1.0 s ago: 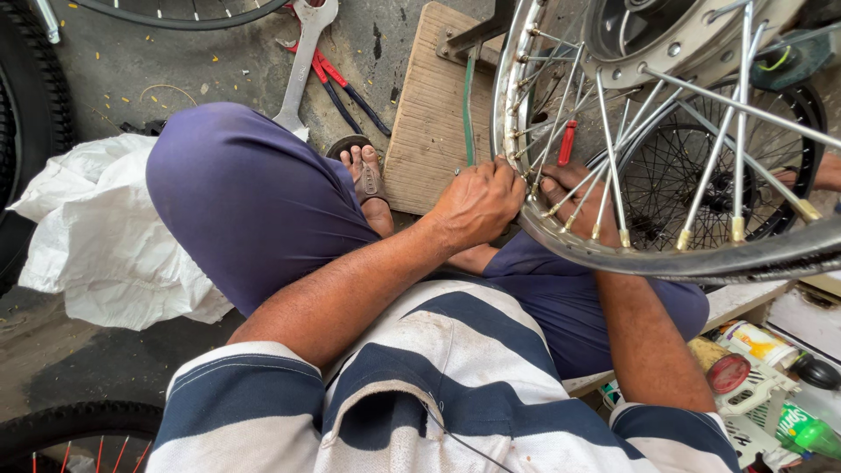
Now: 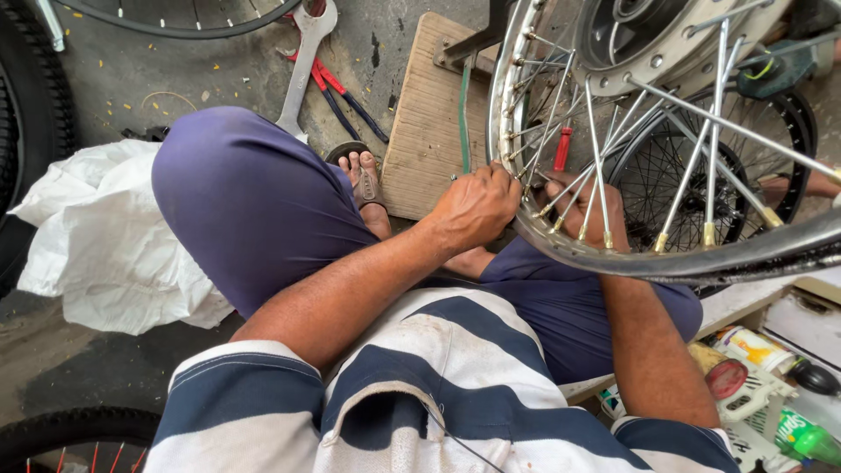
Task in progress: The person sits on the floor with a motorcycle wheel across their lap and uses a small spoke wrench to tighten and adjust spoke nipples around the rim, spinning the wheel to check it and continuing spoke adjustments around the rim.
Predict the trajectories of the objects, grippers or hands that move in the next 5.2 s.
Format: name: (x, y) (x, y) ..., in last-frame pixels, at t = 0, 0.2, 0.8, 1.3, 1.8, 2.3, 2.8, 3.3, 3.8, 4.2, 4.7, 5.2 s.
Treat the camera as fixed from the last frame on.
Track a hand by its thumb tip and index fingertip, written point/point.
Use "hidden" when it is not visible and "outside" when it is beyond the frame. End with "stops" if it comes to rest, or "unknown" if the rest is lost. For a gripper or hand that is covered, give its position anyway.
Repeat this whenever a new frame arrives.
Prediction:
chrome spoked motorcycle wheel: (677, 79) (680, 83) (667, 90) (654, 91) (666, 63) (668, 70) (665, 78) (659, 87) (659, 92) (657, 91) (657, 80) (666, 47)
left hand: (502, 198)/(499, 191) (503, 197)/(500, 188) (504, 209)/(499, 201) (500, 209)/(496, 195) (502, 207)/(503, 197) (497, 194)/(496, 183) (501, 192)/(499, 181) (506, 193)/(509, 176) (503, 207)/(498, 200) (505, 209)/(501, 201) (502, 208)/(500, 197) (457, 115)/(459, 107)
right hand: (552, 184)/(550, 172) (547, 186)/(548, 174) (539, 186)/(543, 194) (551, 114)/(534, 124) (528, 136)/(517, 150) (559, 158)/(557, 177) (549, 186)/(536, 182) (525, 179)/(523, 177) (530, 192)/(529, 191) (534, 201)/(537, 189) (517, 145)/(523, 136) (593, 166)/(590, 159)

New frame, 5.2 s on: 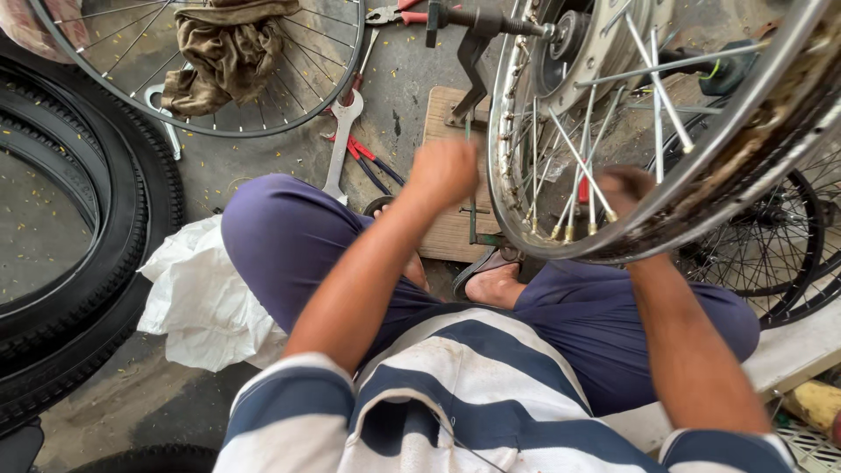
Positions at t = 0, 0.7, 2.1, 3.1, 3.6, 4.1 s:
left hand: (466, 162)/(468, 156) (487, 102)/(470, 85) stops
right hand: (592, 185)/(589, 180) (549, 262)/(553, 246) (634, 188)/(637, 178) (565, 258)/(563, 241) (549, 279)/(567, 257) (553, 272)/(572, 261)

